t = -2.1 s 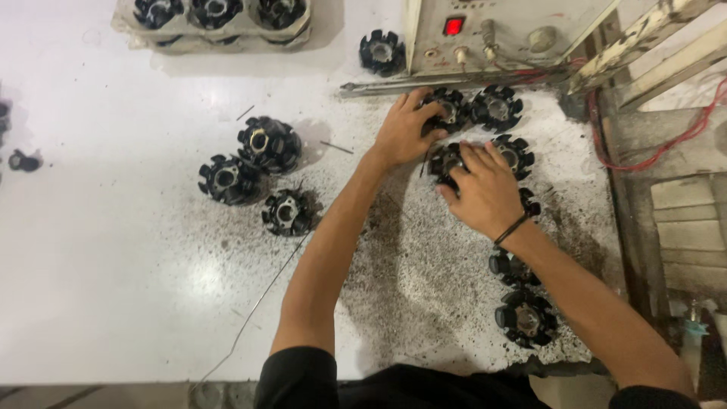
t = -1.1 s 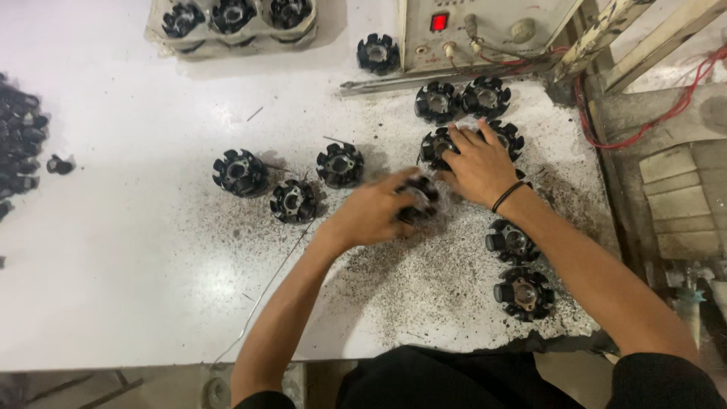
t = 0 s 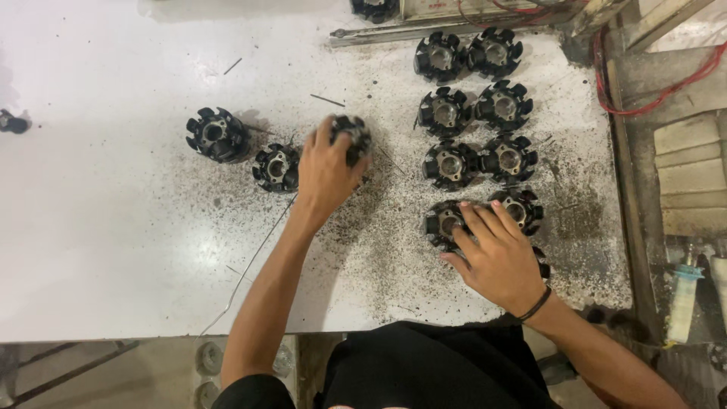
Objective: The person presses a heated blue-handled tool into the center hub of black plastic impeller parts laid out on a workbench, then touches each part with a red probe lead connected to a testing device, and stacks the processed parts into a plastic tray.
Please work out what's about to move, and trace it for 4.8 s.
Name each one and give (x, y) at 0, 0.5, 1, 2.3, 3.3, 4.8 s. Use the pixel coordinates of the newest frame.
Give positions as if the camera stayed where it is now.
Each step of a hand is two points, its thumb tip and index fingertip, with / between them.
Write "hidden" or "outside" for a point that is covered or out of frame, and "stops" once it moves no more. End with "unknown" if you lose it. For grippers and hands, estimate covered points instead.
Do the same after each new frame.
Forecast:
black impeller part: (451, 225) (455, 278) stops
black impeller part: (349, 139) (454, 220) stops
black impeller part: (276, 167) (276, 167) (282, 161) (378, 125) stops
black impeller part: (214, 133) (214, 133) (214, 133) (382, 181) (387, 176) (387, 176)
black impeller part: hidden hidden hidden (212, 138) (391, 239) (391, 236)
white-handled soldering iron: (720, 284) (720, 284) hidden hidden hidden outside
thin silver solder wire: (248, 268) (248, 268) (248, 268) (248, 268) (238, 286) (501, 328)
left hand: (370, 164)/(353, 147) (445, 256)/(448, 228) (313, 176)/(289, 167) (309, 147)/(291, 113) (309, 188)/(309, 185) (535, 331)/(545, 330)
right hand: (444, 259)/(457, 231) (453, 307)/(463, 280) (426, 255)/(435, 227) (372, 213)/(388, 184) (385, 271)/(391, 238) outside

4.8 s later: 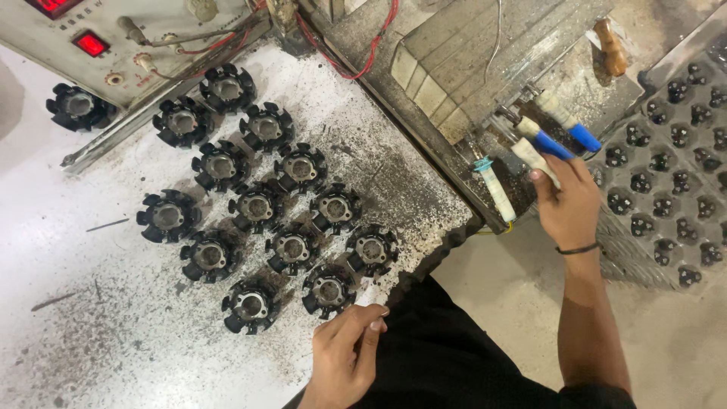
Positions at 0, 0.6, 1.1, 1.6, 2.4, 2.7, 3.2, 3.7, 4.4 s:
blue-handled soldering iron: (548, 141) (594, 156) (604, 174) (461, 272) (313, 296) (311, 311) (308, 304) stops
thin silver solder wire: (384, 315) (402, 312) (388, 318) hidden hidden outside outside outside hidden
left hand: (375, 319)/(382, 311) (393, 319)/(403, 307) (385, 319)/(395, 308) (399, 318)/(405, 314) (184, 353)/(186, 329) (206, 347)/(196, 332) (208, 352)/(203, 329) stops
right hand: (533, 172)/(544, 163) (589, 170)/(608, 162) (598, 181)/(618, 179) (460, 281)/(471, 262) (315, 297)/(304, 284) (307, 314)/(303, 298) (306, 308)/(301, 293) (313, 304)/(305, 292) (311, 310)/(304, 295)

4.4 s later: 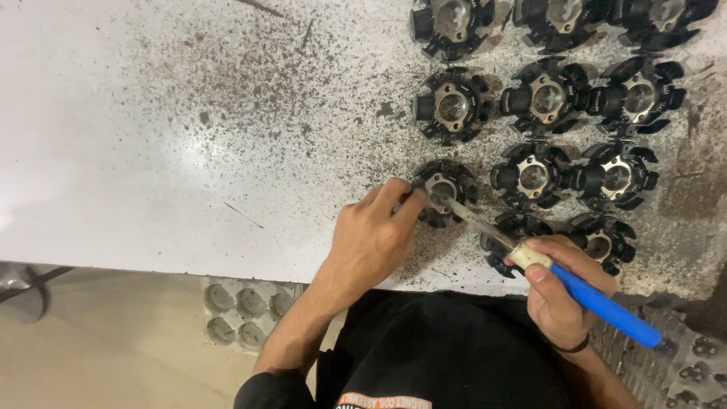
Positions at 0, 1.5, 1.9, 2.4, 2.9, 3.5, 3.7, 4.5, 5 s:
blue-handled soldering iron: (557, 274) (572, 190) (569, 190) (571, 189) (660, 78) (611, 59) (609, 56) (611, 56) (648, 47)
thin silver solder wire: hidden (346, 249) (348, 250) (349, 247) (348, 310) (352, 242) (351, 250) (359, 226) (362, 227)
left hand: (404, 214)/(418, 196) (417, 114)/(430, 103) (416, 118)/(429, 103) (410, 115)/(430, 98) (427, 80)/(465, 70) (412, 26)/(425, 12) (423, 20)/(426, 19) (414, 23)/(425, 15) (426, 10)/outside
right hand: (533, 273)/(532, 249) (552, 178)/(547, 158) (550, 178)/(547, 157) (549, 183)/(543, 162) (623, 68)/(619, 46) (574, 52)/(570, 28) (575, 50)/(566, 30) (578, 48)/(571, 28) (626, 36)/(619, 13)

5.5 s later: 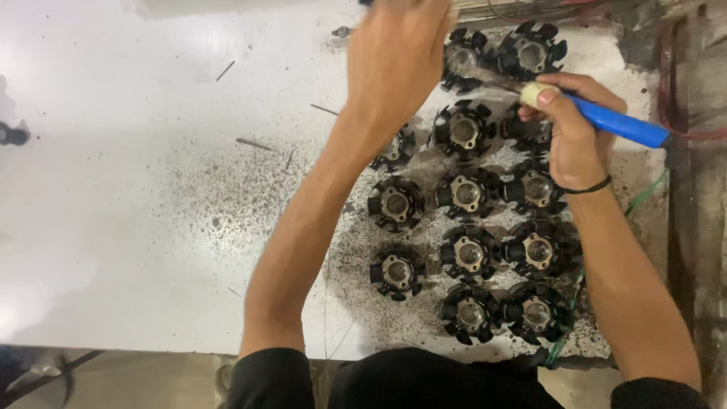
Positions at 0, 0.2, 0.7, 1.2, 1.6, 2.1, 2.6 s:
blue-handled soldering iron: (573, 107) (578, 101) (572, 103) (558, 104) (562, 101) (560, 103) (581, 174)
thin silver solder wire: (327, 307) (340, 293) (344, 279) (342, 273) (343, 275) (345, 276) (336, 290)
left hand: (447, 17)/(437, 15) (436, 73)/(440, 50) (436, 60)/(446, 55) (433, 57)/(446, 54) (433, 63)/(441, 60) (431, 70)/(442, 53) (438, 139)/(443, 121)
right hand: (547, 94)/(541, 81) (557, 89)/(550, 76) (551, 87)/(545, 78) (541, 90)/(534, 87) (547, 86)/(538, 81) (542, 91)/(536, 85) (561, 162)/(554, 154)

